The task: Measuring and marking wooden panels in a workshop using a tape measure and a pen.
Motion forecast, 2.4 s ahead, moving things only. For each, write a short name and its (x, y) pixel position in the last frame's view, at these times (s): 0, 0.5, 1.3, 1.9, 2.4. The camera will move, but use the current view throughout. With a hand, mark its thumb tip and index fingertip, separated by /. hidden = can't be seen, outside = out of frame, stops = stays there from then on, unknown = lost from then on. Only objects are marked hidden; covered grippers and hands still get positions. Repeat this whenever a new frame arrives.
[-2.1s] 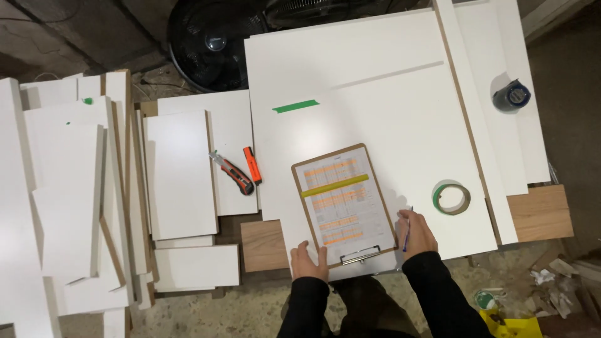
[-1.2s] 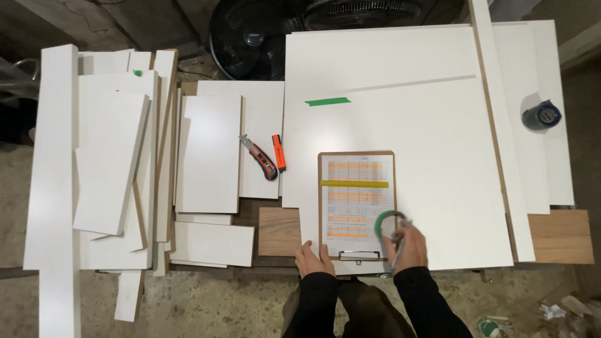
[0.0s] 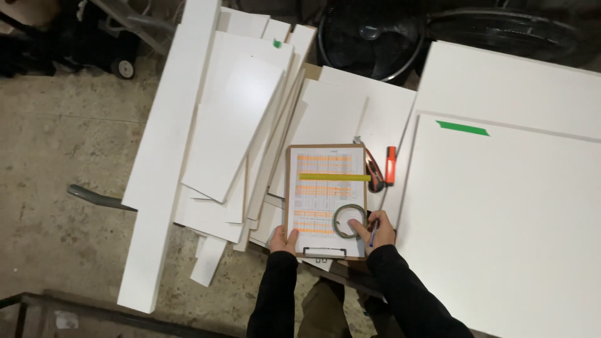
clipboard with printed sheet: (327, 201) (315, 196) (292, 190) (292, 190) hidden
green tape roll: (349, 222) (324, 215) (301, 210) (301, 210) hidden
blue pen: (374, 232) (336, 214) (298, 199) (298, 199) hidden
yellow ruler strip: (335, 177) (318, 171) (318, 171) (318, 171) hidden
large white panel with green tape label: (507, 230) (507, 230) (472, 243) (490, 256) (404, 238)
left hand: (297, 232)/(290, 226) (308, 243)/(295, 223) (357, 257)/(342, 262) (343, 258)/(338, 252) outside
right hand: (350, 225)/(370, 225) (337, 212)/(333, 200) (546, 319)/(577, 322) outside (419, 323)/(404, 337)

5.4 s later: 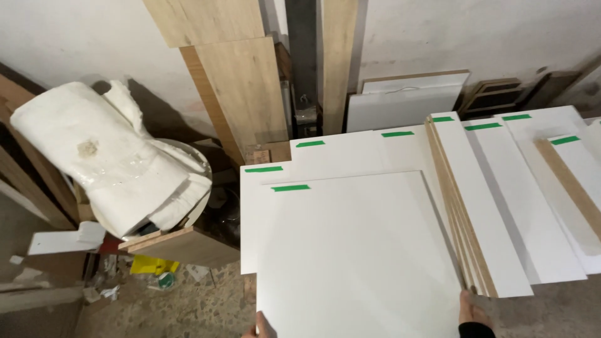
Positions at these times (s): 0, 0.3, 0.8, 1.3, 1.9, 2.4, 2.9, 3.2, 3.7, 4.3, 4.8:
large white panel with green tape label: (355, 261) (370, 235) (381, 235) (396, 184) hidden hidden hidden hidden hidden hidden hidden
right hand: (456, 290)/(459, 300) (463, 298)/(476, 316) (476, 296)/(473, 305) (431, 223)/(435, 241) outside outside outside outside outside outside unknown

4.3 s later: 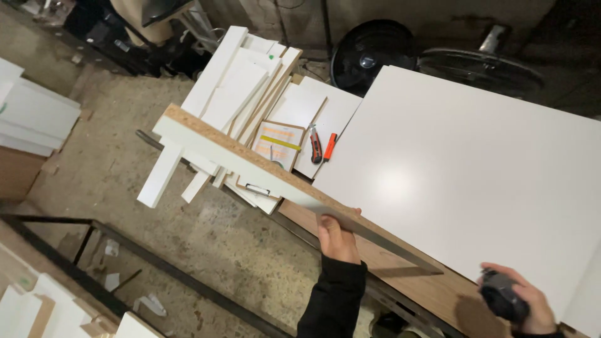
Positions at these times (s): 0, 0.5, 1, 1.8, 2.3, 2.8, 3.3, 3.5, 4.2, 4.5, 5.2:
long narrow white strip: (305, 195) (391, 255) (431, 329) (485, 336) outside outside outside outside outside outside outside
left hand: (322, 220)/(331, 201) (352, 235)/(355, 204) outside unknown
right hand: (516, 284)/(491, 265) outside/(491, 273) unknown

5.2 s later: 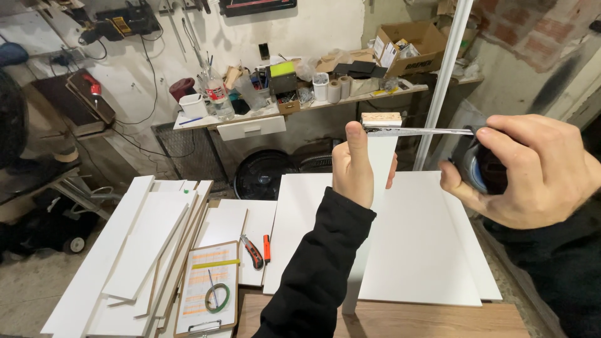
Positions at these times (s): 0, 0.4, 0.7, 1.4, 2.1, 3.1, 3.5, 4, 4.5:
clipboard with printed sheet: (209, 287) (209, 287) (209, 287) (209, 287) (209, 287) (209, 287) (137, 261) (177, 275) (181, 248)
green tape roll: (217, 298) (217, 298) (217, 298) (217, 298) (217, 298) (217, 298) (167, 280) (264, 315) (343, 299)
blue pen: (212, 288) (212, 288) (212, 288) (212, 288) (212, 288) (212, 288) (212, 288) (274, 296) (302, 263)
yellow ruler strip: (215, 264) (215, 264) (215, 264) (215, 264) (215, 264) (215, 264) (215, 264) (176, 258) (179, 231)
long narrow white strip: (367, 230) (368, 233) (369, 232) (372, 235) (238, 310) outside outside stops
dark blue tape measure: (486, 166) (485, 167) (485, 168) (487, 173) (393, 273) (371, 282) stops
left hand: (345, 125)/(391, 162) (347, 126)/(391, 162) (348, 127)/(390, 164) (350, 131)/(391, 167) (125, 280)/(153, 265) outside outside outside outside
right hand: (448, 157)/(486, 131) (447, 157)/(487, 132) (447, 158)/(486, 133) (447, 163)/(485, 137) (372, 276)/(386, 261) (334, 334)/(340, 312) (223, 322)/(247, 297) (269, 309)/(278, 310) (306, 267)/(317, 262)

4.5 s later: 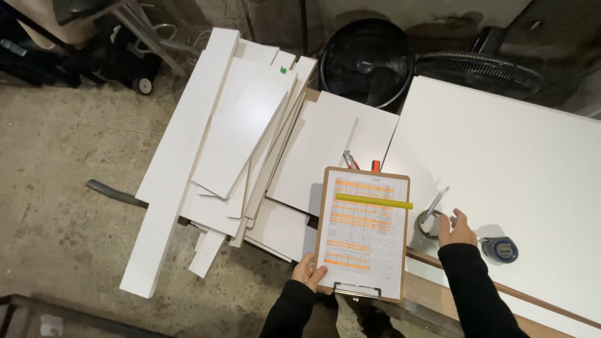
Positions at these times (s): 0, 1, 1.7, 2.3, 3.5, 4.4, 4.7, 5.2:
clipboard with printed sheet: (363, 234) (411, 262) outside outside outside outside outside outside
yellow ruler strip: (374, 201) (474, 269) hidden hidden hidden hidden hidden hidden
left hand: (325, 266)/(322, 262) (345, 288)/(341, 279) outside/(456, 311) outside outside outside outside outside
right hand: (443, 216)/(456, 211) (498, 273)/(469, 267) outside outside outside outside outside outside

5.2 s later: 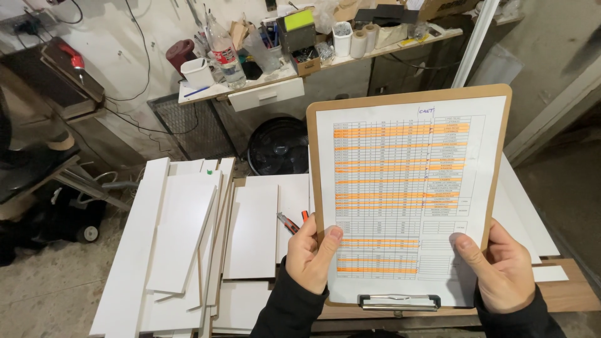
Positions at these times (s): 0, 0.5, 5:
right hand: (460, 239)/(456, 217) (460, 239)/(456, 216) outside

